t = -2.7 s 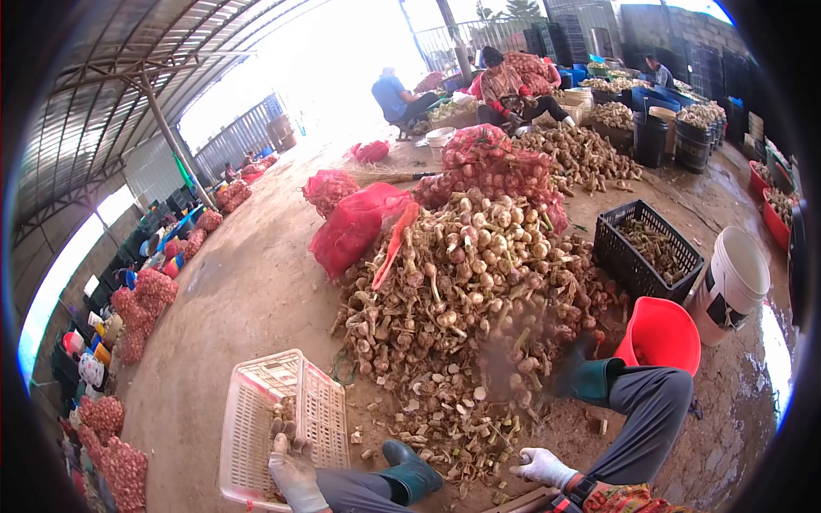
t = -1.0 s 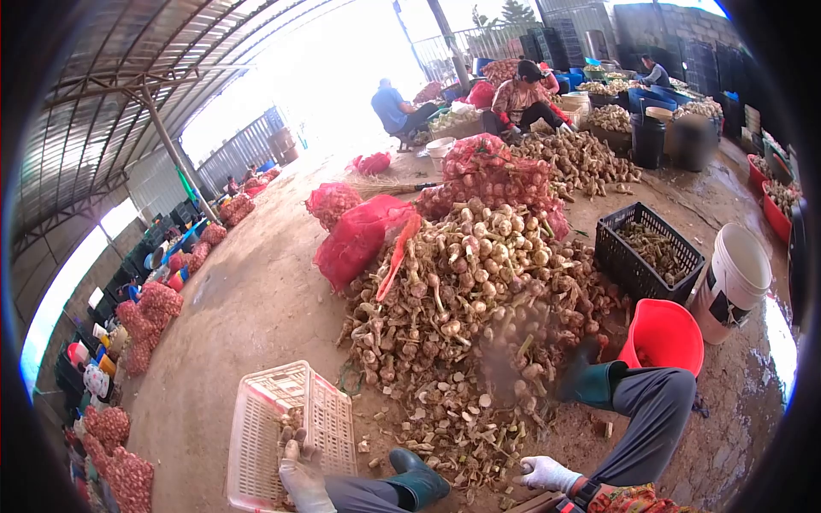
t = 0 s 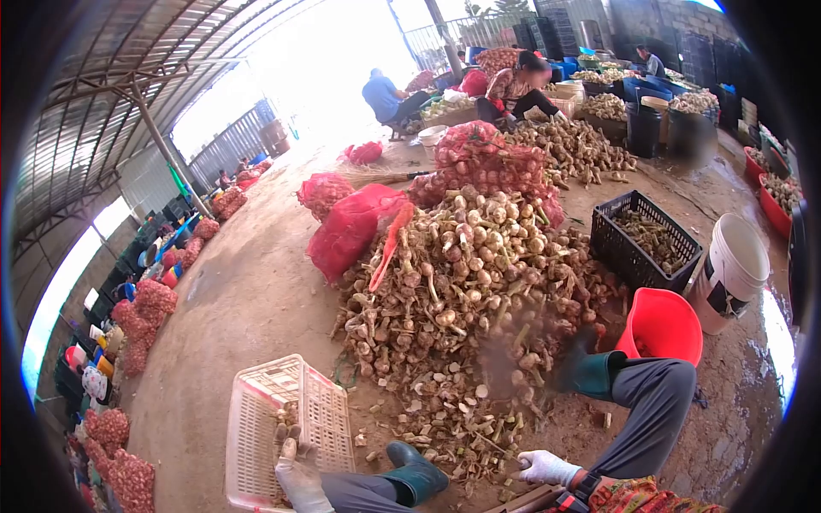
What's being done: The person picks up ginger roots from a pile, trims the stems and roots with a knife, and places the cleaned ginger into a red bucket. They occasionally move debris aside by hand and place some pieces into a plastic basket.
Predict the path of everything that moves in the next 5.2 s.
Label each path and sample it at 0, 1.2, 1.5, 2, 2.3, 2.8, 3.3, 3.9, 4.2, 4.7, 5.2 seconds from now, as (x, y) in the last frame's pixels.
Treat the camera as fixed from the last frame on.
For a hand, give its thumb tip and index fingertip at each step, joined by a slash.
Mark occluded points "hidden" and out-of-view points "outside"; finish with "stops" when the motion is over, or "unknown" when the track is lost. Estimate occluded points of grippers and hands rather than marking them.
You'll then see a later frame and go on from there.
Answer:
steel knife: (500, 449) (499, 454) (499, 455) (497, 456) (495, 455) (495, 457) (495, 458) (497, 464) (498, 458) (546, 376) (570, 341)
left hand: (288, 442)/(281, 428) (292, 442)/(281, 428) (283, 441)/(281, 427) (286, 441)/(281, 428) (285, 442)/(279, 428) (290, 442)/(281, 427) (288, 442)/(282, 428) (287, 441)/(282, 426) (284, 440)/(284, 427) outside/(212, 461) (518, 373)/(513, 365)
right hand: (513, 477)/(529, 471) (512, 479)/(525, 474) (515, 479)/(526, 473) (518, 480)/(525, 474) (517, 480)/(525, 475) (518, 481)/(525, 476) (514, 482)/(521, 476) (512, 483)/(522, 476) (512, 480)/(523, 473) (541, 420)/(557, 420) (554, 376)/(565, 381)

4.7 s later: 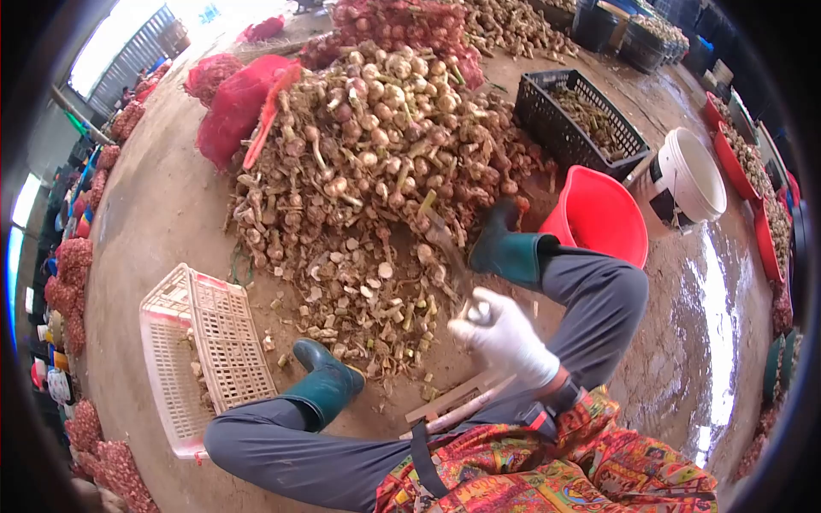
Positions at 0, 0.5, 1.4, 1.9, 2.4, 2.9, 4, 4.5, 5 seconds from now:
steel knife: (454, 263) (488, 216) (436, 253) (379, 360) (379, 369) (380, 334) (399, 332) hidden hidden
pale garlic bulb with stem: (425, 253) (425, 253) (386, 243) (351, 334) (355, 350) (340, 352) (347, 312) hidden hidden
right hand: (452, 326)/(474, 326) (467, 261)/(482, 268) (444, 284)/(456, 288) (425, 367)/(422, 354) (418, 369)/(414, 357) (420, 345)/(414, 337) (401, 343)/(405, 345) unknown

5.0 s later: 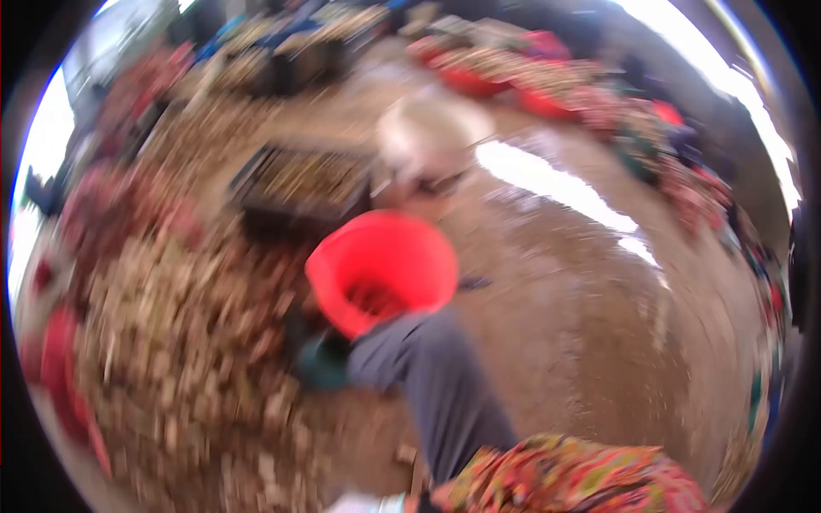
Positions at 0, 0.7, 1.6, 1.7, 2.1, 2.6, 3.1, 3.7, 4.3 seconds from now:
steel knife: hidden outside (290, 462) (293, 462) (302, 463) outside outside (303, 506) outside
small garlic bulb with thin stem: hidden hidden hidden hidden (254, 468) outside outside outside outside

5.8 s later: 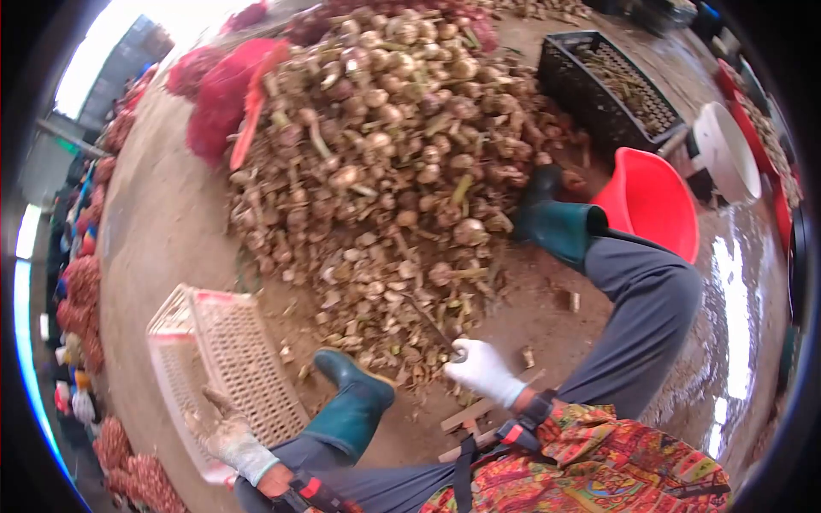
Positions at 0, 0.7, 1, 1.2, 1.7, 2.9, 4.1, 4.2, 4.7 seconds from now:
steel knife: (434, 326) (447, 252) (470, 263) (468, 249) (459, 254) (446, 266) (444, 260) (443, 250) (439, 242)
pinkish garlic bulb with long stalk: (441, 273) (441, 273) (438, 277) (428, 279) (425, 292) (422, 305) (408, 301) (398, 291) (351, 282)
left hand: (203, 403)/(203, 389) (391, 324)/(391, 316) (357, 313)/(353, 299) (281, 288)/(282, 277) (170, 325)/(179, 310) (210, 303)/(211, 291) (232, 277)/(238, 271) (289, 289)/(293, 284) (346, 309)/(361, 307)
right hand: (451, 364)/(457, 361) (464, 284)/(472, 275) (464, 299)/(470, 290) (461, 298)/(469, 283) (461, 298)/(464, 291) (455, 308)/(457, 300) (444, 303)/(449, 299) (438, 298)/(445, 293) (419, 312)/(427, 309)

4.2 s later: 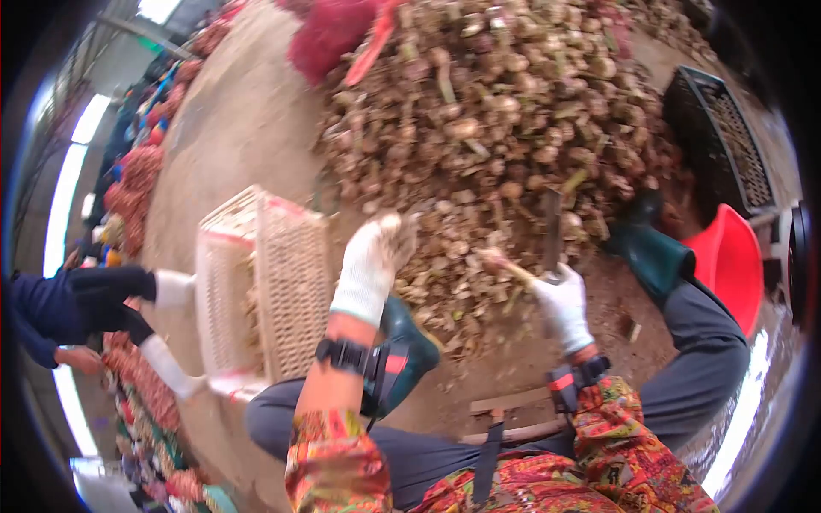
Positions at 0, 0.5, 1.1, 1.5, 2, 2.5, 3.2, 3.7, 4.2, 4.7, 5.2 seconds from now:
steel knife: (552, 233) (568, 225) (549, 287) (537, 304) (559, 283) (478, 361) (509, 302) (503, 329) (521, 293) (622, 278) (467, 360)
pinkish garlic bulb with long stalk: (494, 259) (472, 233) (356, 214) (474, 317) (442, 331) (465, 328) (447, 333) (457, 308) (249, 307) hidden hidden
large round garlic bulb: (571, 226) (571, 226) (571, 226) (571, 226) (571, 226) (571, 226) (571, 226) (571, 226) (571, 226) (568, 227) (448, 321)
left hand: (387, 220)/(391, 216) (454, 259)/(463, 263) (375, 223)/(364, 180) (482, 344)/(470, 287) (462, 351)/(442, 303) (458, 327)/(454, 309) (472, 350)/(443, 313) (452, 319)/(448, 302) (274, 258)/(297, 242) (573, 244)/(559, 237) (458, 355)/(443, 316)
right hand: (532, 280)/(539, 277) (527, 287)/(534, 287) (542, 344)/(554, 344) (553, 337)/(566, 338) (544, 335)/(555, 338) (524, 370)/(526, 360) (536, 335)/(535, 327) (502, 343)/(508, 345) (516, 336)/(523, 338) (587, 295)/(591, 305) (521, 376)/(521, 362)

